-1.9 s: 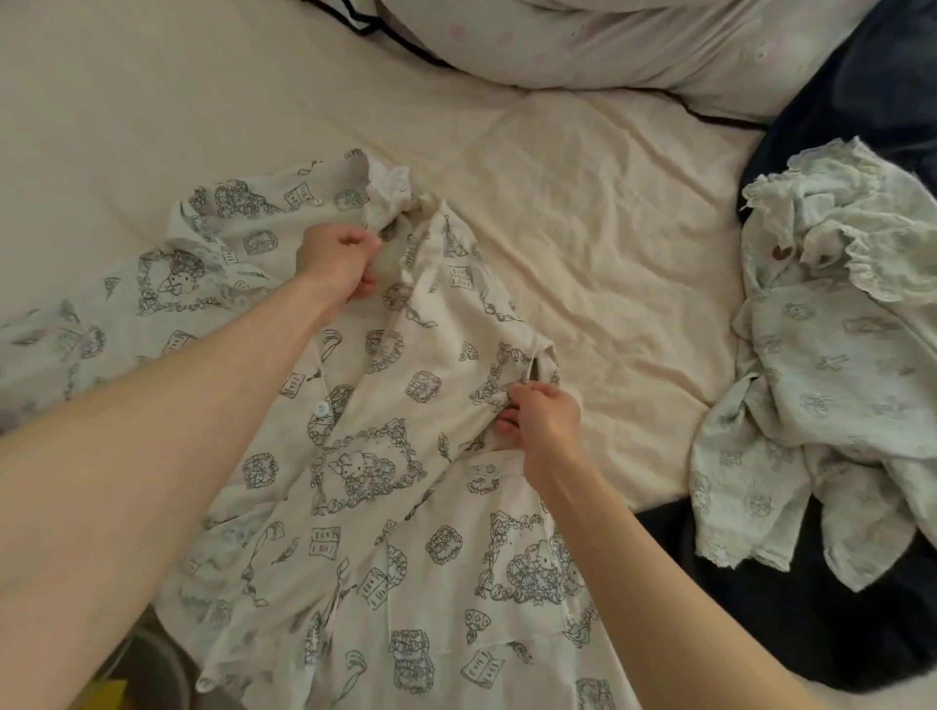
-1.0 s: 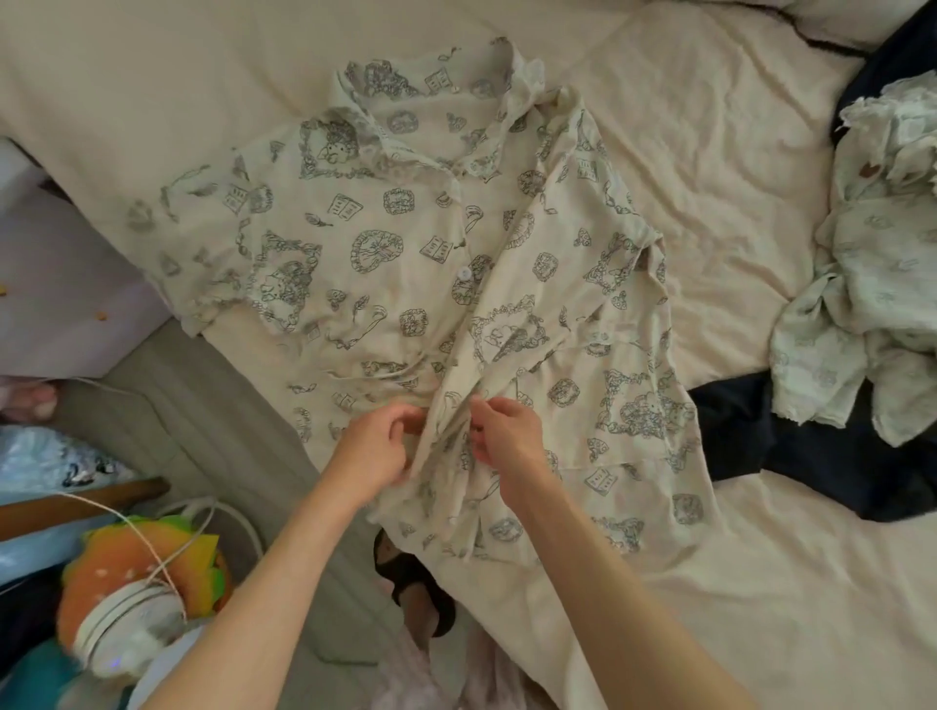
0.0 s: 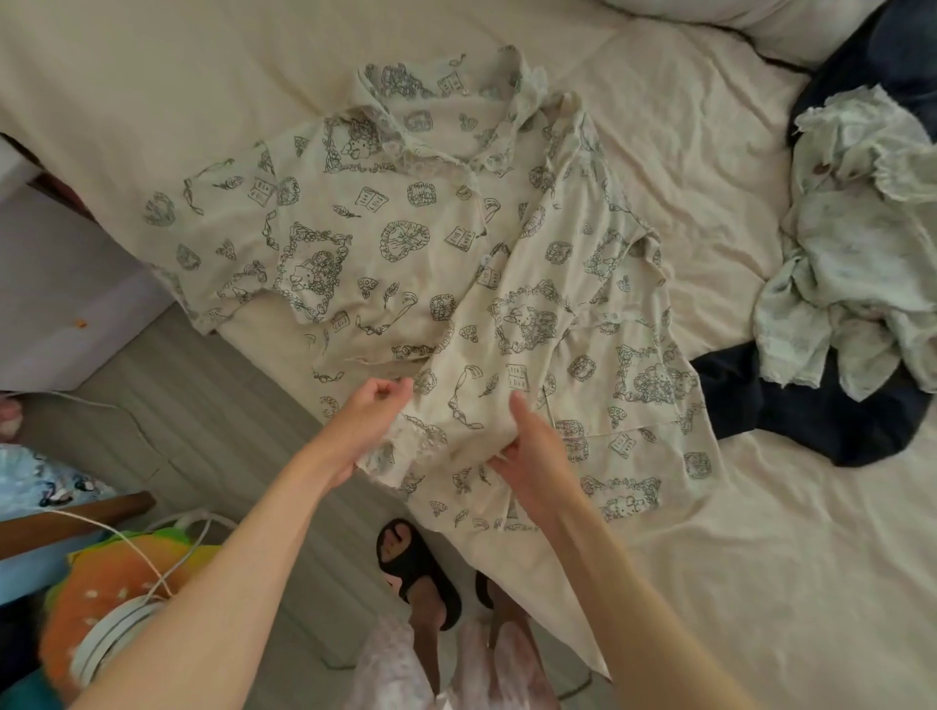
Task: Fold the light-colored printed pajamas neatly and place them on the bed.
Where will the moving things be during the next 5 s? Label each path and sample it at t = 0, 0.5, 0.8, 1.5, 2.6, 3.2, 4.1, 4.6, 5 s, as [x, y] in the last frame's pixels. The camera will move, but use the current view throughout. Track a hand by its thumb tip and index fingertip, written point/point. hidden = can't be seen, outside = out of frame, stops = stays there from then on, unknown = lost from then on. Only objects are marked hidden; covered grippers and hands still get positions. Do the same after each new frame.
cream cartoon-print pajama top: [476, 300] [460, 293] [466, 292] [475, 299] [497, 299] [520, 289] [504, 296] [485, 291] [455, 276]
left hand: [417, 381]/[415, 391] [343, 405]/[345, 392] [253, 333]/[237, 313] [182, 278]/[163, 269] [449, 404]/[408, 376] [681, 465]/[677, 439] [395, 367]/[396, 350] [342, 275]/[353, 285] [284, 277]/[304, 280]
right hand: [506, 396]/[489, 407] [468, 455]/[478, 449] [408, 371]/[415, 324] [378, 362]/[389, 301] [540, 386]/[527, 391] [707, 386]/[660, 413] [576, 270]/[581, 253] [356, 137]/[380, 151] [320, 110]/[338, 130]

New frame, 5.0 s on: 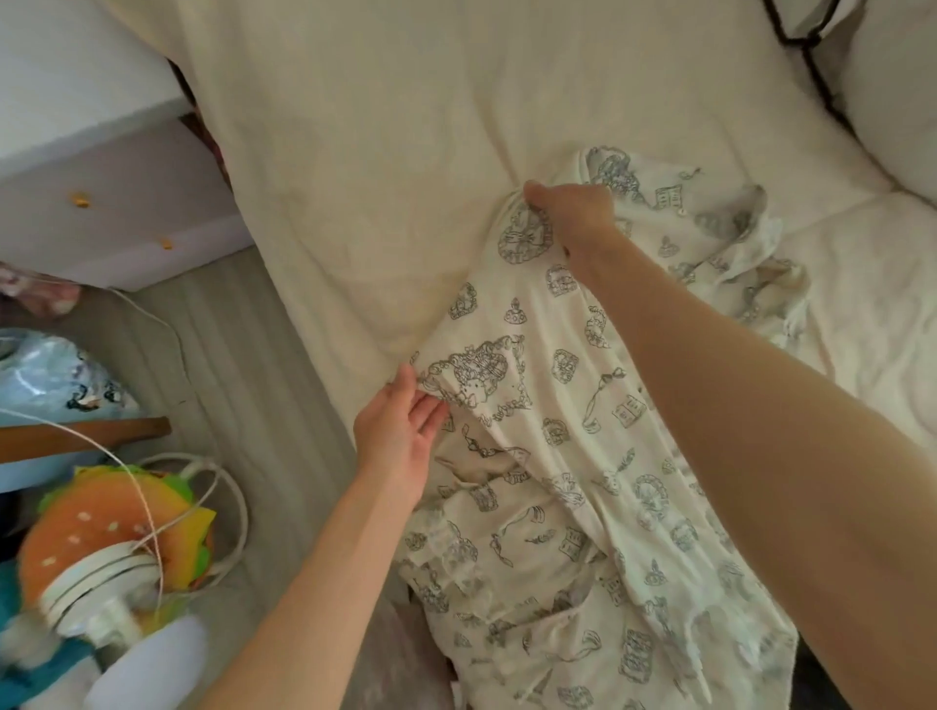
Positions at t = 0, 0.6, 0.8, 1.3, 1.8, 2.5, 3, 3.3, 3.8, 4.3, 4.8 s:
cream cartoon-print pajama top: [593, 439] [601, 442] [599, 443] [644, 482] [641, 474] [619, 470] [596, 459] [601, 449] [624, 497] [621, 487] [626, 514]
left hand: [411, 367]/[428, 370] [477, 431]/[483, 429] [549, 493]/[552, 496] [652, 557]/[653, 575] [645, 686]/[648, 679] [425, 498]/[368, 462] [433, 582]/[422, 569] [392, 647]/[383, 629] outside outside [562, 682]/[540, 643]
right hand: [523, 188]/[529, 211] [676, 486]/[698, 475] [688, 551]/[700, 552] [781, 567]/[769, 575] [778, 618]/[768, 604] [629, 638]/[643, 571] [631, 637]/[648, 585] outside/[776, 698] outside outside outside/[619, 688]

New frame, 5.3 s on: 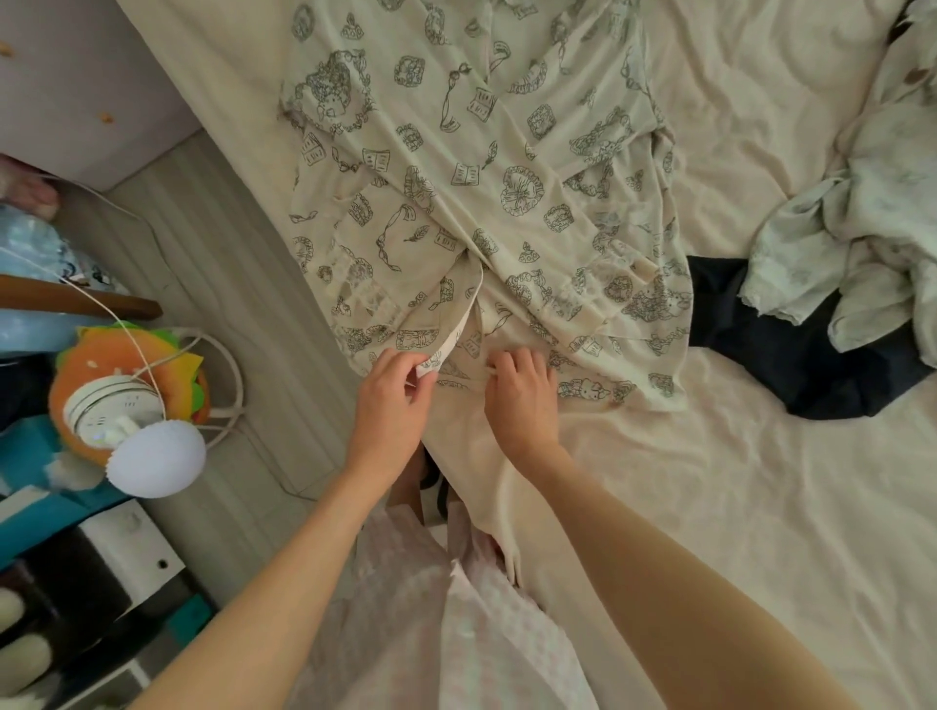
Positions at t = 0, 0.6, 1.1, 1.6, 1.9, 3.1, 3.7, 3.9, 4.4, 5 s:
cream cartoon-print pajama top: [486, 183] [486, 193] [492, 227] [472, 201] [481, 192] [489, 86] [489, 108] [492, 100] outside [607, 108]
left hand: [430, 366]/[431, 360] [401, 386]/[415, 376] [336, 350]/[364, 363] [276, 378]/[285, 377] [242, 434]/[250, 433] outside [333, 198]/[350, 200] [305, 193]/[309, 188] [630, 39]/[616, 29] [516, 237]/[547, 208]
right hand: [504, 393]/[496, 373] [619, 398]/[613, 409] [638, 386]/[630, 388] [658, 394]/[652, 388] [689, 439]/[691, 431] outside [660, 201]/[648, 216] [674, 213]/[674, 220] [763, 135]/[704, 153] [718, 202]/[719, 192]

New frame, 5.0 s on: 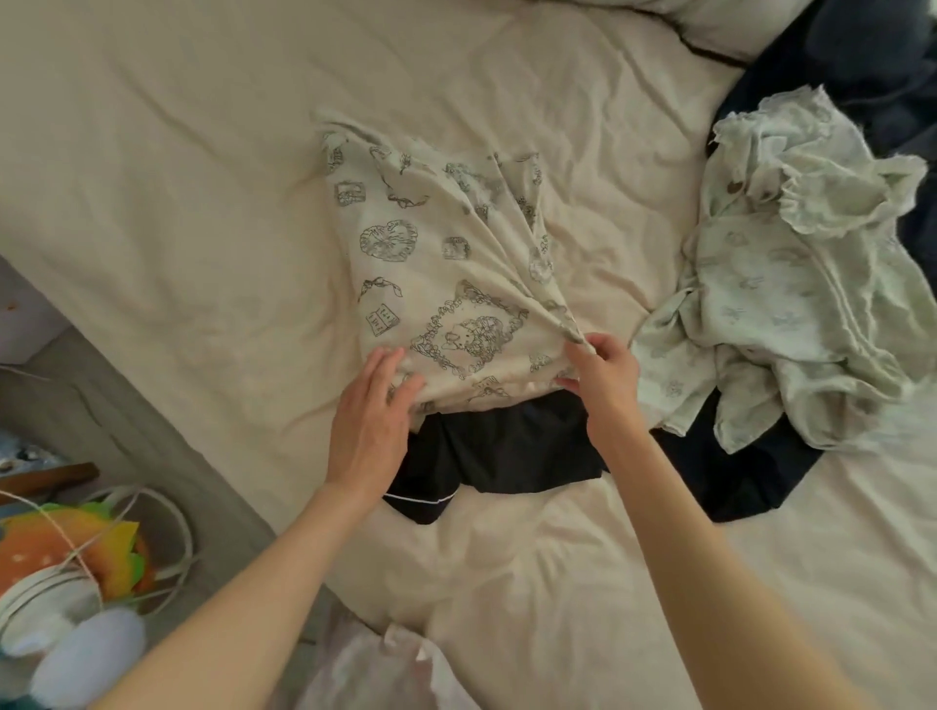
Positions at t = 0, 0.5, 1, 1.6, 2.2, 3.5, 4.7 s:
cream cartoon-print pajama top: [447, 285] [446, 277] [445, 277] [447, 275] [444, 376] [426, 317] [466, 506]
left hand: [390, 410]/[413, 382] [377, 419]/[421, 366] [372, 427]/[418, 374] [377, 408]/[416, 367] [370, 477]/[380, 443] [379, 289]/[363, 241] [395, 444]/[384, 409]
right hand: [571, 348]/[568, 342] [542, 311]/[553, 344] [487, 224]/[493, 245] [532, 293]/[561, 309] [549, 426]/[553, 429] [493, 296]/[499, 273] [581, 533]/[571, 508]

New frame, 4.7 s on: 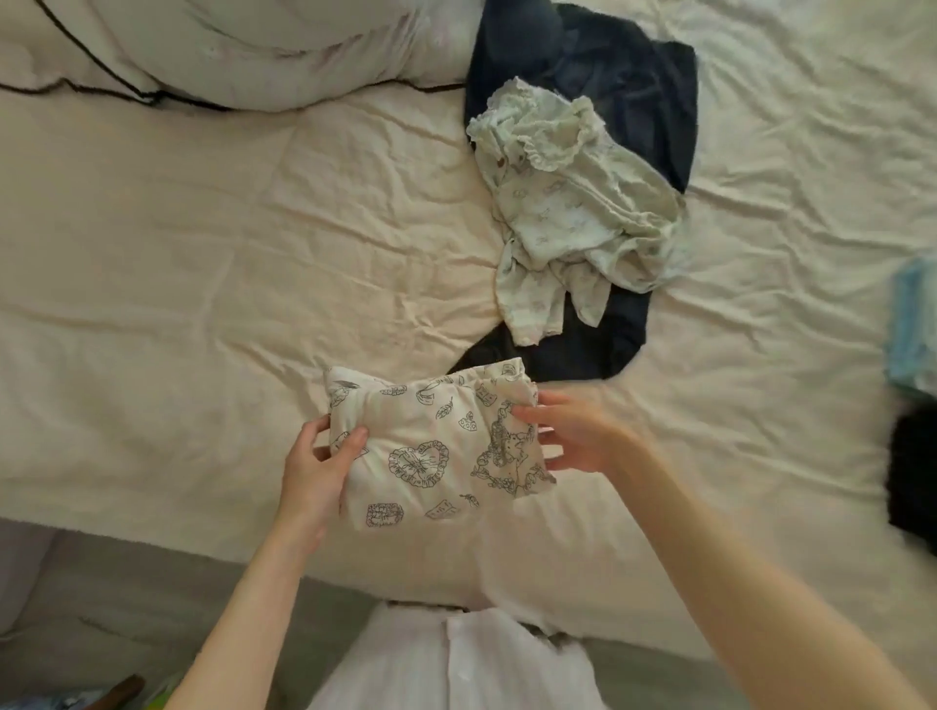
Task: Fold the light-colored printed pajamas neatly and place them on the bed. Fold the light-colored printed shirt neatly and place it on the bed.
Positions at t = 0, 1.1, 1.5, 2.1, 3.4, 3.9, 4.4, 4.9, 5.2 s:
cream cartoon-print pajama top: [435, 444] outside outside outside outside stops
left hand: [366, 427]/[349, 414] outside outside outside outside outside outside/[664, 677] [530, 400]/[511, 356] [490, 427]/[477, 390]
right hand: [512, 417]/[503, 410] outside outside outside outside outside [853, 588]/[842, 497] [640, 289]/[636, 260] [592, 259]/[597, 219]

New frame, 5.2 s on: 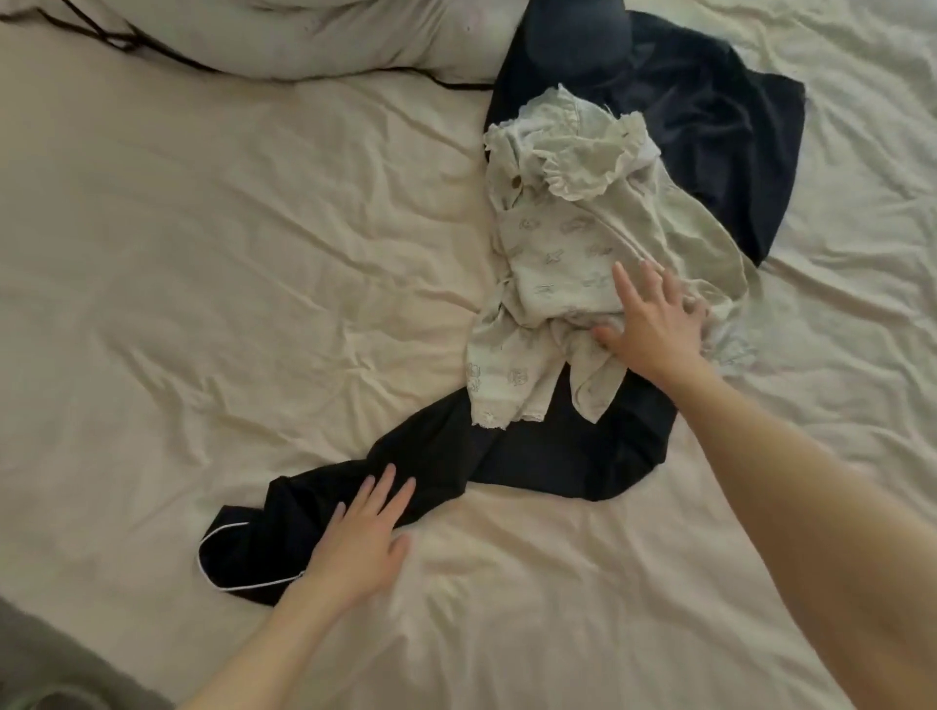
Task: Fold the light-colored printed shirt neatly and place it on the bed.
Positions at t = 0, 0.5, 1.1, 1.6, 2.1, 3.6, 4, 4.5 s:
light printed shirt with lace collar: [600, 249] [542, 367] [490, 499] [507, 515] [510, 527] hidden hidden hidden
left hand: [406, 526]/[408, 468] [497, 453]/[466, 437] [456, 616]/[408, 651] [495, 620]/[532, 600] [444, 649]/[502, 660] unknown
right hand: [602, 324]/[620, 272] [493, 527]/[489, 534] [554, 465]/[546, 468] [663, 591]/[626, 590] [645, 555]/[619, 529] unknown

